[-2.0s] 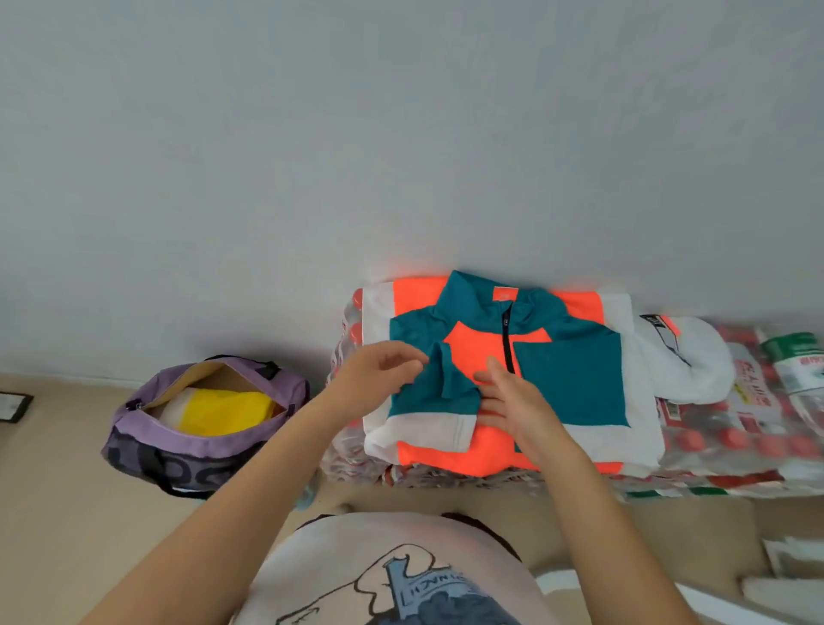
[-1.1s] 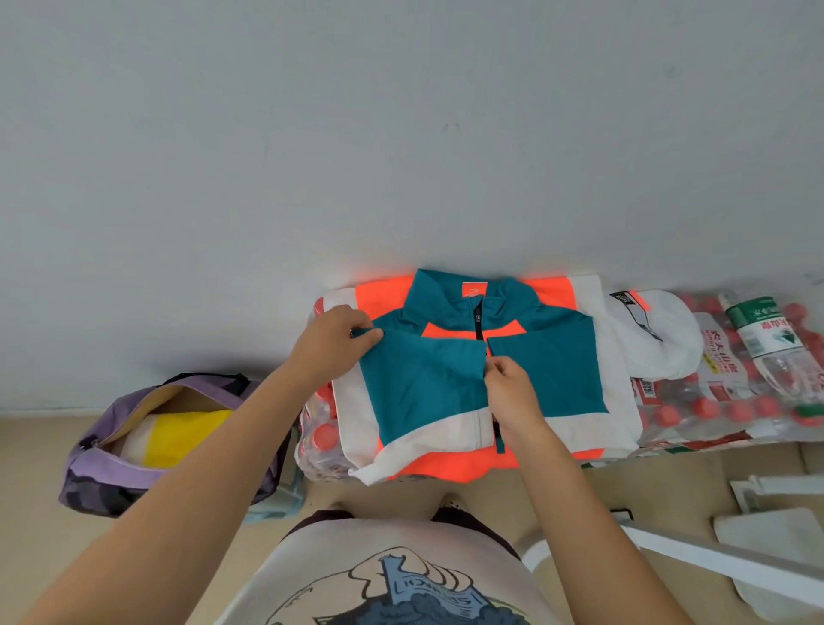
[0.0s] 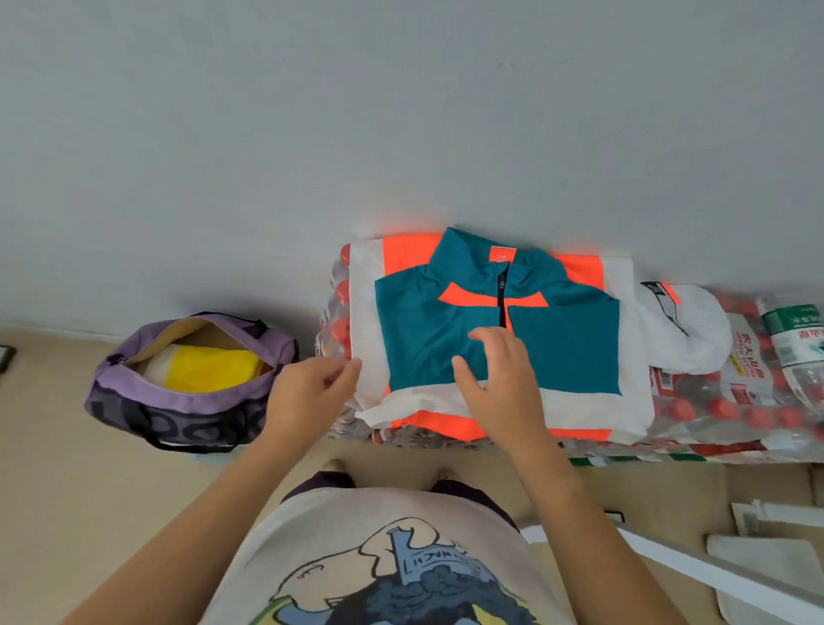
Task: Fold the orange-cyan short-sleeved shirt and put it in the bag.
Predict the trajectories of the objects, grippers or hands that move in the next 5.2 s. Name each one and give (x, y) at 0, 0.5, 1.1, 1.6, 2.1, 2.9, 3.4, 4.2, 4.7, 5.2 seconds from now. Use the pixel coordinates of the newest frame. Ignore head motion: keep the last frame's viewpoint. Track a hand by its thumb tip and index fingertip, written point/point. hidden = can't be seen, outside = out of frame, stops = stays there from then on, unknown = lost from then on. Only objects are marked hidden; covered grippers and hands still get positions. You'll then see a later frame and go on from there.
orange and cyan zip-collar shirt: (500, 338) (504, 338) (513, 340) (524, 345) (521, 345) (512, 344) (505, 343) (500, 343) (557, 357) (530, 343)
left hand: (355, 360)/(343, 394) (374, 412)/(374, 415) (391, 418)/(380, 408) (407, 445)/(389, 439) (406, 421)/(395, 426) (405, 321)/(374, 328) (401, 314)/(380, 302) (592, 394)/(568, 351) (649, 382)/(628, 373) (602, 372)/(578, 378)
right hand: (460, 358)/(471, 338) (399, 371)/(400, 326) (428, 369)/(422, 331) (454, 378)/(451, 339) (470, 380)/(509, 383) (484, 310)/(495, 301) (521, 305)/(523, 306) (630, 424)/(631, 427) (674, 411)/(650, 417) (640, 355)/(633, 353)

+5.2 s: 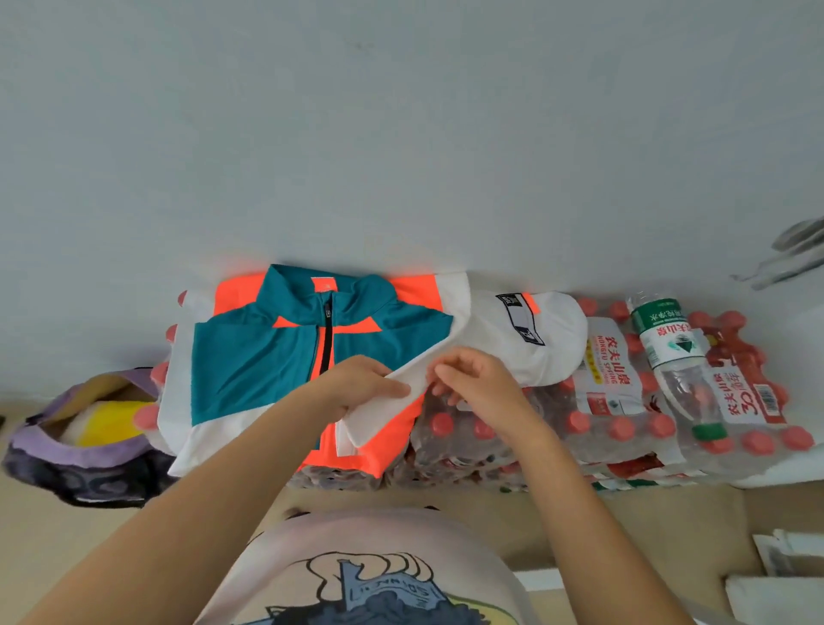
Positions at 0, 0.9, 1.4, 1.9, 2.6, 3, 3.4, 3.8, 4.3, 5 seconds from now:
orange and cyan zip-collar shirt: (319, 367) (291, 361) (217, 381) (191, 385) (215, 371) (214, 371) (213, 372) (228, 382) (285, 394) (355, 360)
left hand: (411, 392)/(397, 400) (375, 354)/(350, 374) (183, 379)/(155, 405) (153, 373)/(126, 395) (155, 334)/(138, 351) (221, 369)/(240, 332) (218, 363)/(242, 328) (222, 365)/(246, 335) (332, 365)/(339, 329) (295, 309)/(274, 302)
right hand: (439, 370)/(429, 369) (365, 283)/(368, 281) (150, 320)/(164, 317) (125, 342)/(125, 321) (269, 323)/(289, 326) (252, 341)/(267, 355) (234, 428)/(258, 438) (297, 399)/(293, 405) (379, 383)/(386, 384) (427, 284)/(433, 298)

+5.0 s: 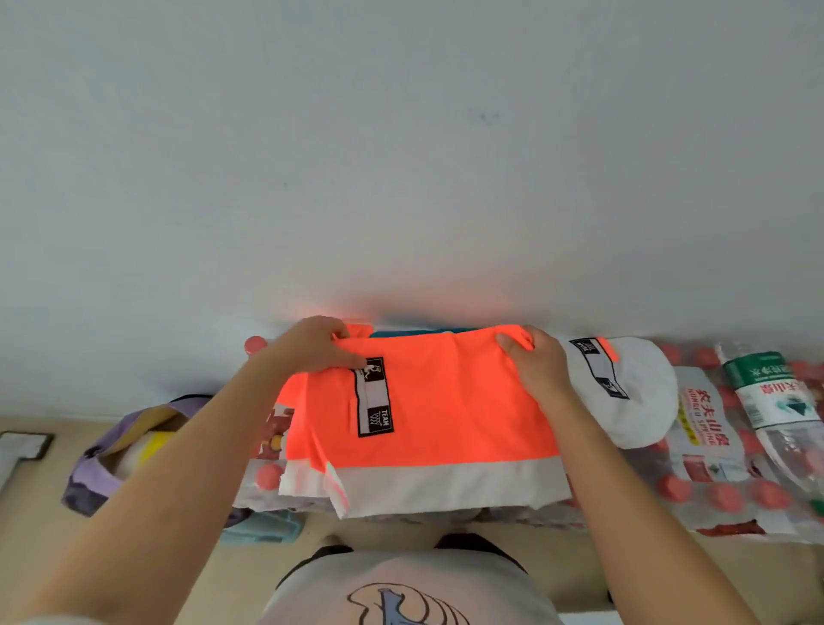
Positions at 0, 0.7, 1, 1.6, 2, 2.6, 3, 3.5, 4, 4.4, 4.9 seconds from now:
orange and cyan zip-collar shirt: (427, 415) (415, 402) (410, 398) (410, 404) (410, 406) (399, 408) (401, 406) (401, 405) (405, 404) (395, 404) (395, 403)
left hand: (366, 361)/(342, 352) (307, 333)/(298, 355) (304, 336)/(298, 357) (288, 428)/(286, 410) (291, 407)/(271, 376) (326, 400)/(317, 415) (352, 373)/(344, 332) (410, 391)/(402, 347) (411, 389)/(402, 345) (494, 425)/(483, 404) (461, 400)/(460, 365)
right hand: (501, 334)/(506, 348) (433, 360)/(453, 334) (435, 364)/(453, 335) (421, 384)/(442, 343) (423, 385)/(443, 344) (423, 387)/(441, 345) (502, 420)/(535, 392) (504, 429)/(513, 414) (521, 439)/(523, 450) (510, 394)/(479, 398) (499, 422)/(515, 442)

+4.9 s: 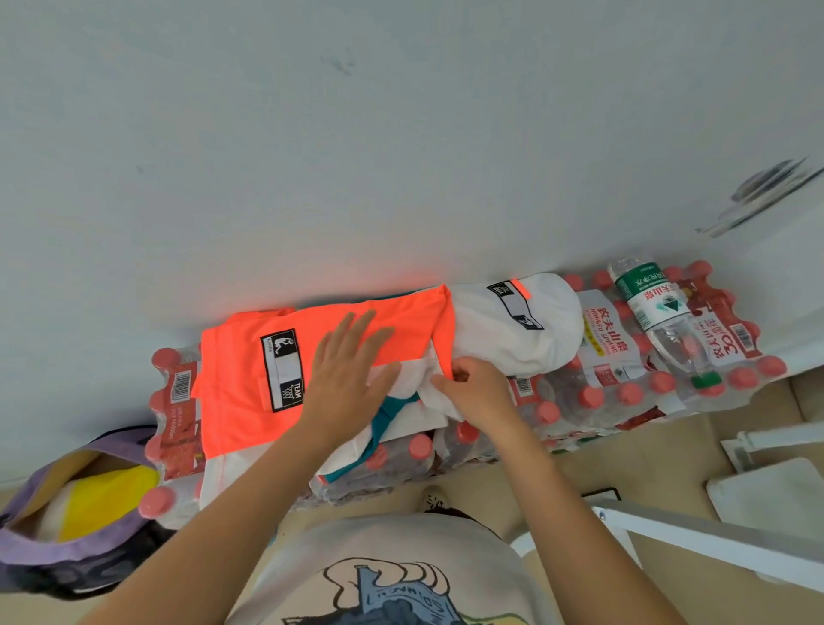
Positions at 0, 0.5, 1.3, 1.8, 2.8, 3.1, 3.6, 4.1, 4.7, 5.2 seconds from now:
orange and cyan zip-collar shirt: (328, 381) (330, 382) (330, 384) (337, 381) (347, 386) (348, 389) (345, 387) (336, 395) (270, 427) (258, 430)
left hand: (392, 363)/(386, 330) (377, 375)/(373, 339) (378, 377)/(375, 339) (370, 348)/(353, 346) (301, 409)/(310, 443) (303, 466)/(313, 483) (304, 440)/(304, 457) (281, 438)/(278, 438) (152, 482)/(156, 492) (204, 496)/(220, 497)
right hand: (433, 376)/(452, 391) (445, 372)/(435, 364) (466, 389)/(483, 401) (502, 365)/(510, 394) (361, 315)/(355, 306) (324, 324)/(330, 306) (331, 337)/(349, 323) (276, 339)/(282, 324) (165, 368)/(182, 362) (213, 377)/(209, 343)

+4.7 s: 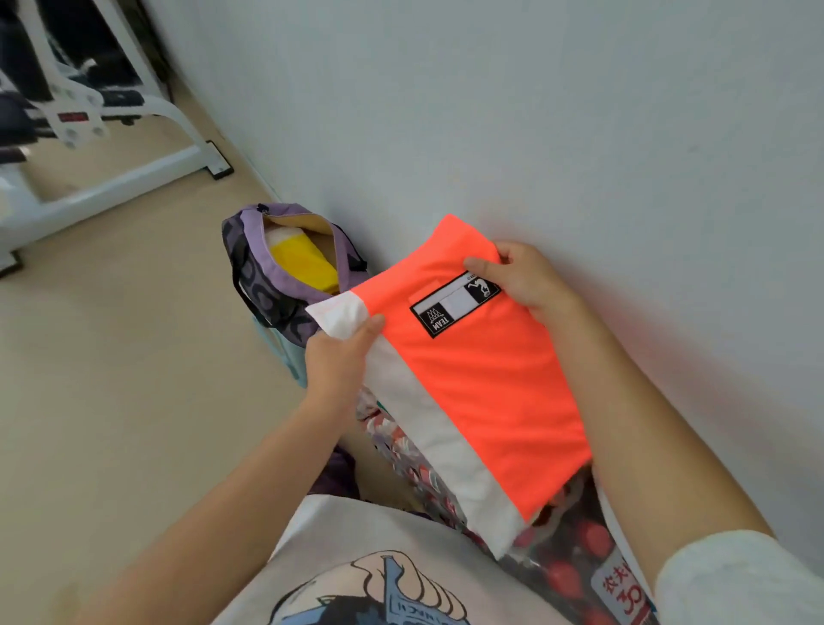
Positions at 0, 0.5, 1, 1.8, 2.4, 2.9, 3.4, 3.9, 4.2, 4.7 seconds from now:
orange and cyan zip-collar shirt: (463, 376) (449, 364) (457, 363) (571, 358) (463, 268) (448, 306) (439, 324) (341, 179) (314, 229) (292, 277)
left hand: (384, 316)/(373, 320) (388, 359)/(383, 366) (420, 368)/(417, 369) (524, 284)/(524, 241) (429, 176)/(436, 173) (466, 195)/(443, 211) (435, 271)/(429, 273) (315, 139)/(310, 148) (297, 204)/(289, 213) (277, 244)/(271, 250)
right hand: (464, 263)/(471, 269) (468, 298)/(490, 276) (486, 320)/(492, 324) (661, 387)/(698, 334) (540, 293)/(559, 278) (558, 301)/(554, 295) (489, 329)/(505, 330) (359, 193)/(378, 189) (317, 231)/(335, 230) (308, 272)/(321, 282)

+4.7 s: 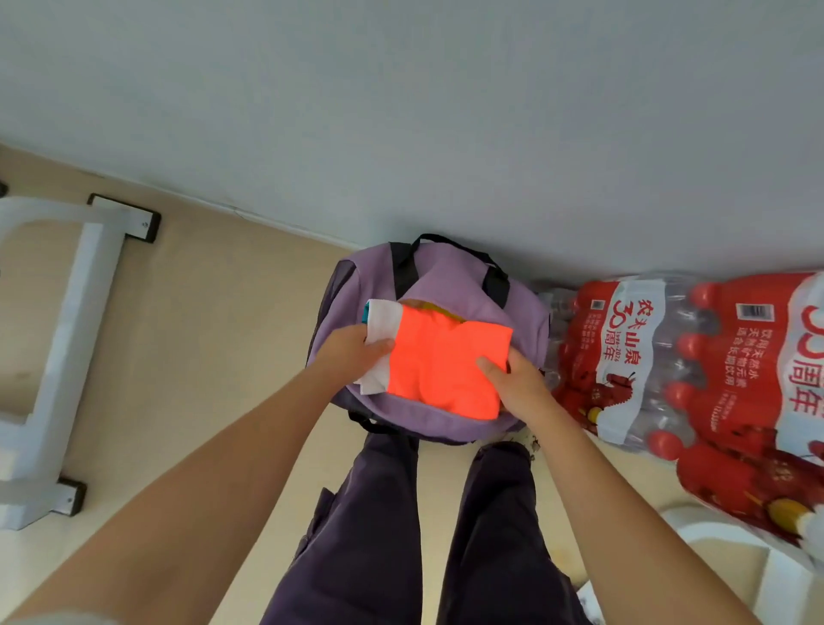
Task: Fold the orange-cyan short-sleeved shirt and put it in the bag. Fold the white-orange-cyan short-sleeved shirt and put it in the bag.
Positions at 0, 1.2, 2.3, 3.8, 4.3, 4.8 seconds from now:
orange and cyan zip-collar shirt: (435, 360) (437, 356) (607, 429) stops
left hand: (390, 339)/(380, 345) (379, 355)/(354, 350) outside outside unknown
right hand: (477, 356)/(485, 346) (530, 396)/(541, 391) outside outside unknown

